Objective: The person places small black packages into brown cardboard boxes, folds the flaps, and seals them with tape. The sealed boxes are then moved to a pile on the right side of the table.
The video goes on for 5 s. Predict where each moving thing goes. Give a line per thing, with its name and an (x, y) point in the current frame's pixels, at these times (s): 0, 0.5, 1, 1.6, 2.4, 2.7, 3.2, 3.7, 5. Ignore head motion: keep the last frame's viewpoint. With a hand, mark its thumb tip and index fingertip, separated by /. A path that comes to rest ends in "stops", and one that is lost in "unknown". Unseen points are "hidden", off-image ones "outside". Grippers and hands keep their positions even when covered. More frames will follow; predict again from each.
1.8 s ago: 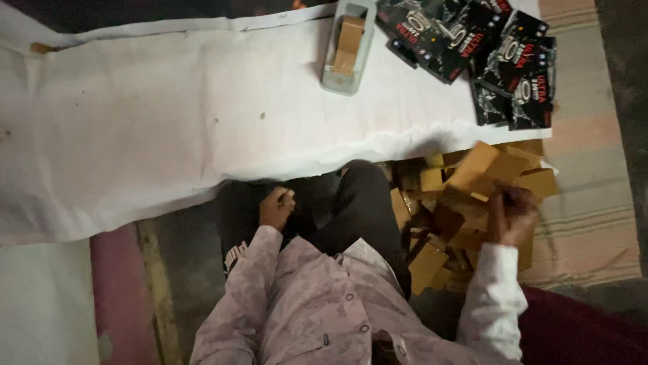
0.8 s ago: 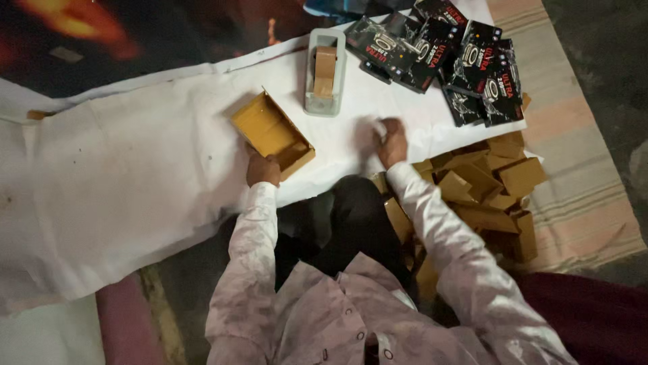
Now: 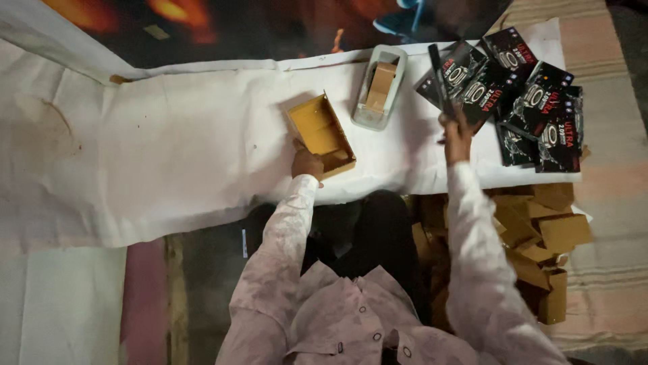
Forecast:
brown cardboard box: (321, 137) (329, 135) (338, 139) (344, 149) (339, 151) (340, 149) (337, 147) stops
black ULTRA package: (440, 81) (339, 165) (342, 144) (361, 152) (354, 155) (347, 159) (345, 156) hidden hidden
left hand: (320, 161)/(289, 145) (335, 161)/(317, 155) (324, 148)/(309, 137) (354, 175)/(354, 121) (340, 155)/(350, 136) (352, 178)/(330, 151) (352, 176)/(331, 137) (346, 184)/(340, 147) (337, 179)/(342, 143)
right hand: (445, 119)/(453, 104) (351, 176)/(360, 149) (364, 160)/(377, 141) (380, 148)/(384, 127) (381, 154)/(384, 144) (357, 185)/(366, 152) (357, 170)/(366, 157) (348, 178)/(378, 154) (383, 98)/(383, 101)

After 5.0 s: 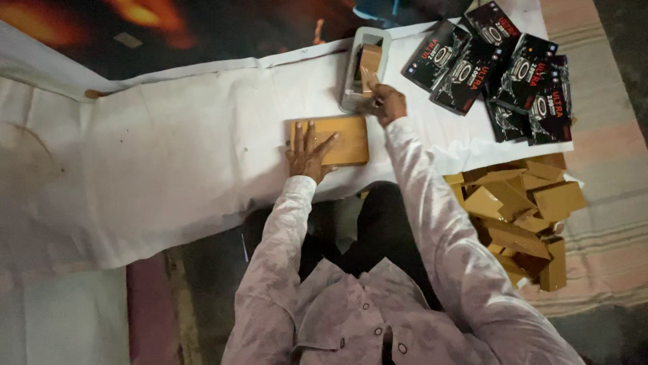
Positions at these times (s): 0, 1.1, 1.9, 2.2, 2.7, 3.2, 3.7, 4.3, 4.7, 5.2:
strip of brown tape: (371, 81) (369, 103) (384, 133) (332, 138) (328, 145) (331, 142) (331, 142) hidden hidden hidden
left hand: (336, 171)/(337, 135) (325, 170)/(335, 142) (323, 182)/(333, 156) (319, 168)/(319, 138) (312, 159)/(318, 137) (314, 155)/(322, 136) (314, 158)/(319, 139) (319, 182)/(300, 132) (321, 183)/(302, 161) (318, 180)/(305, 161)
right hand: (374, 86)/(374, 89) (374, 110)/(380, 116) (382, 134)/(385, 137) (338, 137)/(346, 138) (326, 140)/(354, 136) (395, 144)/(396, 154) (329, 177)/(330, 149) (319, 181)/(317, 146) (305, 158)/(317, 123) (318, 180)/(323, 151)

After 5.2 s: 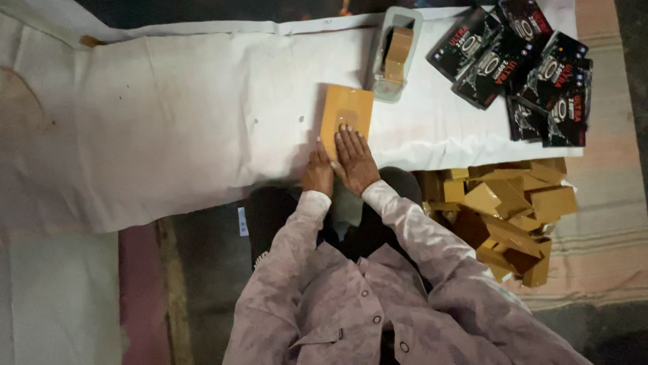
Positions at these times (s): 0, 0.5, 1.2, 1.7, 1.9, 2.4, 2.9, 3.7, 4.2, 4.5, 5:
brown cardboard box: (345, 124) (349, 137) (357, 129) (356, 128) (354, 130) (356, 133) (355, 132) (344, 128) (337, 131) (343, 130) (332, 128)
left hand: (328, 162)/(317, 141) (367, 135)/(368, 99) (344, 117)/(318, 108) (340, 117)/(320, 109) (333, 116)/(323, 109) (324, 117)/(316, 112) (307, 113)/(314, 112) (315, 106)/(307, 96) (310, 125)/(307, 112) (314, 119)/(311, 108) (297, 136)/(288, 139)
right hand: (331, 162)/(340, 132) (372, 180)/(356, 167) (370, 126)/(398, 104) (353, 149)/(367, 119) (354, 133)/(373, 106) (341, 137)/(349, 109) (402, 118)/(397, 114) (367, 130)/(379, 110) (335, 103)/(341, 101) (326, 113)/(334, 105) (357, 126)/(379, 113)

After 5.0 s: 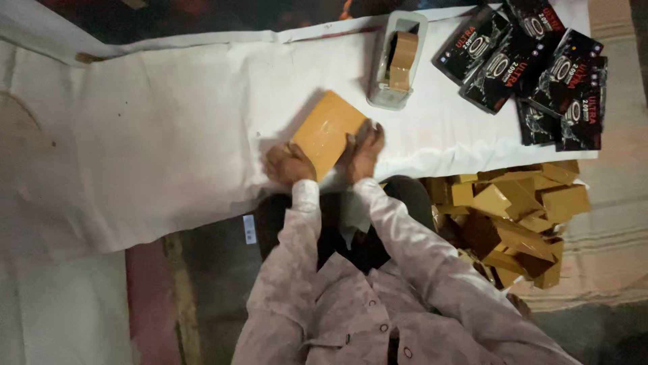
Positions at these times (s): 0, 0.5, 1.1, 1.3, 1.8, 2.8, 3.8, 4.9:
brown cardboard box: (327, 134) (328, 113) (341, 128) (343, 131) (338, 120) (341, 132) (438, 178) hidden
left hand: (293, 143)/(284, 147) (329, 144)/(303, 139) (322, 133)/(303, 133) (314, 140)/(303, 134) (306, 139)/(299, 118) (336, 126)/(313, 112) (376, 169)/(364, 141) (334, 142)/(319, 121)
right hand: (352, 132)/(374, 118) (357, 133)/(370, 125) (358, 141)/(382, 124) (338, 154)/(366, 129) (326, 149)/(338, 110) (347, 130)/(365, 106) (472, 184)/(471, 185) (444, 191)/(442, 193)

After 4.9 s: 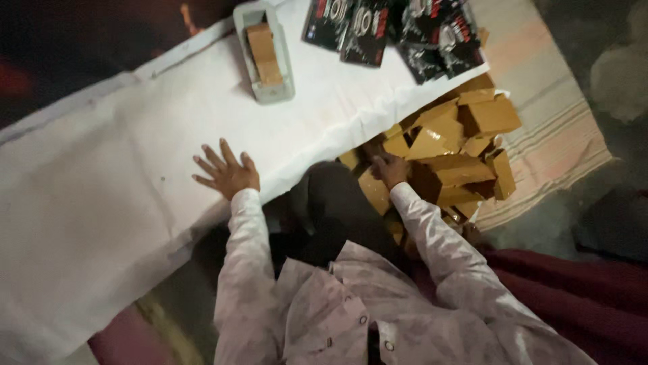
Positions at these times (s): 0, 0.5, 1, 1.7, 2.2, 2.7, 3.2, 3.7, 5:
brown cardboard box: (456, 180) (446, 135) (473, 144) (212, 140) (222, 157) (219, 149) (219, 161) (222, 146) (233, 154)
black ULTRA package: (367, 27) (367, 27) (367, 27) (367, 27) (370, 18) (377, 29) (229, 155) (227, 153) (239, 155)
left hand: (244, 156)/(220, 141) (246, 152)/(221, 136) (248, 150)/(222, 135) (170, 158)/(136, 161) (203, 157)/(169, 142) (236, 168)/(173, 151) (242, 177)/(176, 149) (232, 173)/(204, 144) (252, 173)/(213, 147)
right hand: (374, 159)/(375, 161) (403, 141)/(402, 120) (499, 126)/(502, 124) (282, 157)/(268, 152) (351, 48)/(378, 33) (386, 43)/(393, 37) (251, 130)/(248, 117) (245, 147)/(242, 108) (269, 170)/(266, 145)

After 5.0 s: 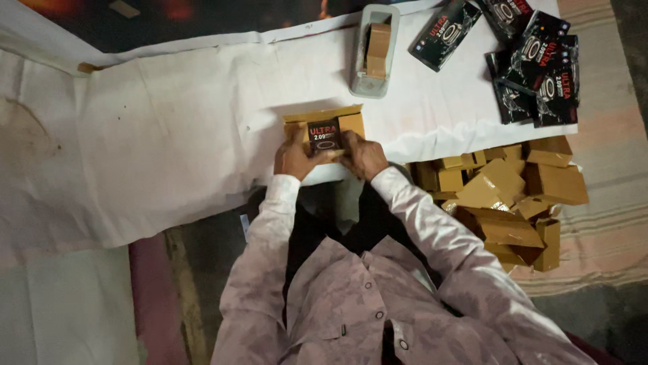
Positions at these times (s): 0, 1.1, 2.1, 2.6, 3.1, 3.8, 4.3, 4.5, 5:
strip of brown tape: hidden (373, 71) (373, 92) (370, 121) (324, 137) stops
left hand: (330, 157)/(303, 123) (361, 152)/(357, 93) (332, 165)/(300, 118) (331, 162)/(293, 117) (331, 159)/(287, 119) (333, 165)/(299, 116) (334, 164)/(292, 118) stops
right hand: (341, 160)/(346, 137) (371, 70)/(382, 78) (369, 106)/(372, 116) (381, 128)/(379, 122) (327, 127)/(351, 102) (327, 137)/(327, 92) (329, 138)/(315, 96) (321, 138)/(305, 93) (321, 136)/(311, 91)

